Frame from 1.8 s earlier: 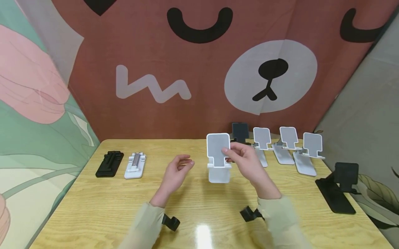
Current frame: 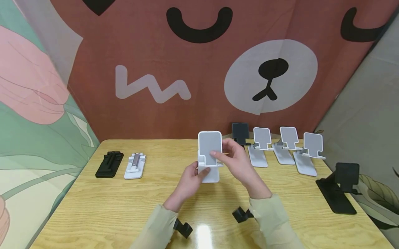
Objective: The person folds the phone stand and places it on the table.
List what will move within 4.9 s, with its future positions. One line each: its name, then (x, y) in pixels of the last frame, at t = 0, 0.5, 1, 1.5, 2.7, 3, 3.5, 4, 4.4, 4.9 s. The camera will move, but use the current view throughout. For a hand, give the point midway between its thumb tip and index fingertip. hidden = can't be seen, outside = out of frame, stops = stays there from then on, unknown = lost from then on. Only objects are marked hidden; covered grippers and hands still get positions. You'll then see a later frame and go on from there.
right hand: (215, 148) (215, 144) (214, 145) (214, 145) (215, 143) (221, 133) (218, 136) (219, 136) (218, 139) (218, 142)

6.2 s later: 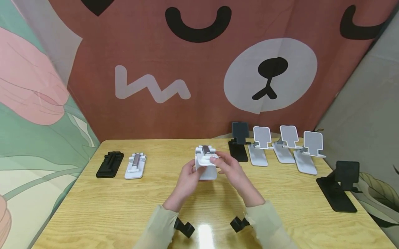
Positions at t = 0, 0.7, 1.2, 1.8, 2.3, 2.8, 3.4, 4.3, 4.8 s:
white folding phone stand: (206, 162) (206, 161) (207, 162) (207, 163) (205, 162) (189, 157) (178, 156) (166, 160) (165, 164)
left hand: (208, 163) (202, 158) (204, 160) (205, 162) (201, 161) (185, 157) (174, 156) (161, 160) (159, 163)
right hand: (214, 155) (212, 162) (212, 164) (211, 172) (213, 170) (238, 160) (279, 147) (332, 147) (352, 155)

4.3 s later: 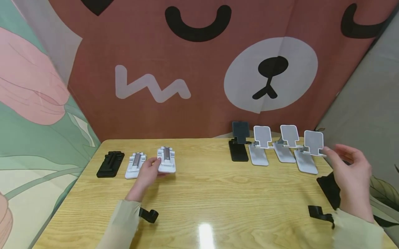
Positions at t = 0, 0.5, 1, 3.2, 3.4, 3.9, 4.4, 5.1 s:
white folding phone stand: (166, 160) (165, 163) (163, 164) (159, 164) stops
black folding phone stand: (332, 188) (332, 188) (332, 188) hidden (329, 175) (305, 162) (281, 155) (251, 157)
left hand: (161, 160) (159, 162) (157, 164) (154, 160) (157, 158) (164, 155) (174, 151) (191, 153)
right hand: (332, 146) (353, 154) (360, 162) unknown

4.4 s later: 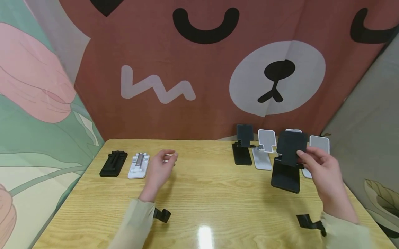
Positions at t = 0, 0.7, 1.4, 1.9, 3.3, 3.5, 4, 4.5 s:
black folding phone stand: (289, 161) (257, 161) (236, 161) (228, 160) (220, 158) stops
left hand: (178, 153) (195, 155) (214, 164) (220, 169) (217, 166) stops
right hand: (301, 151) (269, 149) (248, 150) (240, 151) (223, 144) stops

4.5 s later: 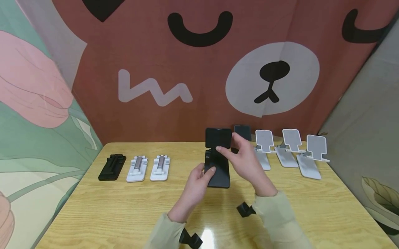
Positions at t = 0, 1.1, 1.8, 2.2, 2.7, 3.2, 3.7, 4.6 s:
black folding phone stand: (218, 158) (218, 160) (213, 163) (210, 162) (210, 163) (209, 164) (209, 163) (201, 158)
left hand: (216, 166) (216, 166) (211, 164) (206, 163) (202, 160) (205, 160) (205, 161) (196, 157)
right hand: (220, 143) (229, 126) (223, 139) (219, 160) (218, 164) (217, 169) (217, 171) (224, 169)

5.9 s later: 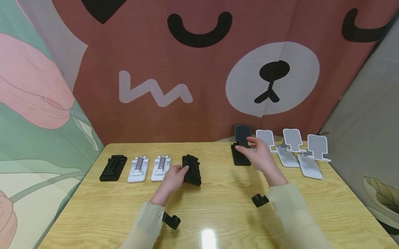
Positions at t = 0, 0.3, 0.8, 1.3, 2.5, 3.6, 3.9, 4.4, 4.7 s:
black phone stand with gray pad: (242, 145) (242, 145) (242, 145) (241, 145) (237, 148) (235, 144) (232, 143) (227, 143) (225, 146)
right hand: (244, 141) (247, 138) (247, 136) (247, 135) (244, 141) (241, 134) (238, 133) (232, 132) (228, 134)

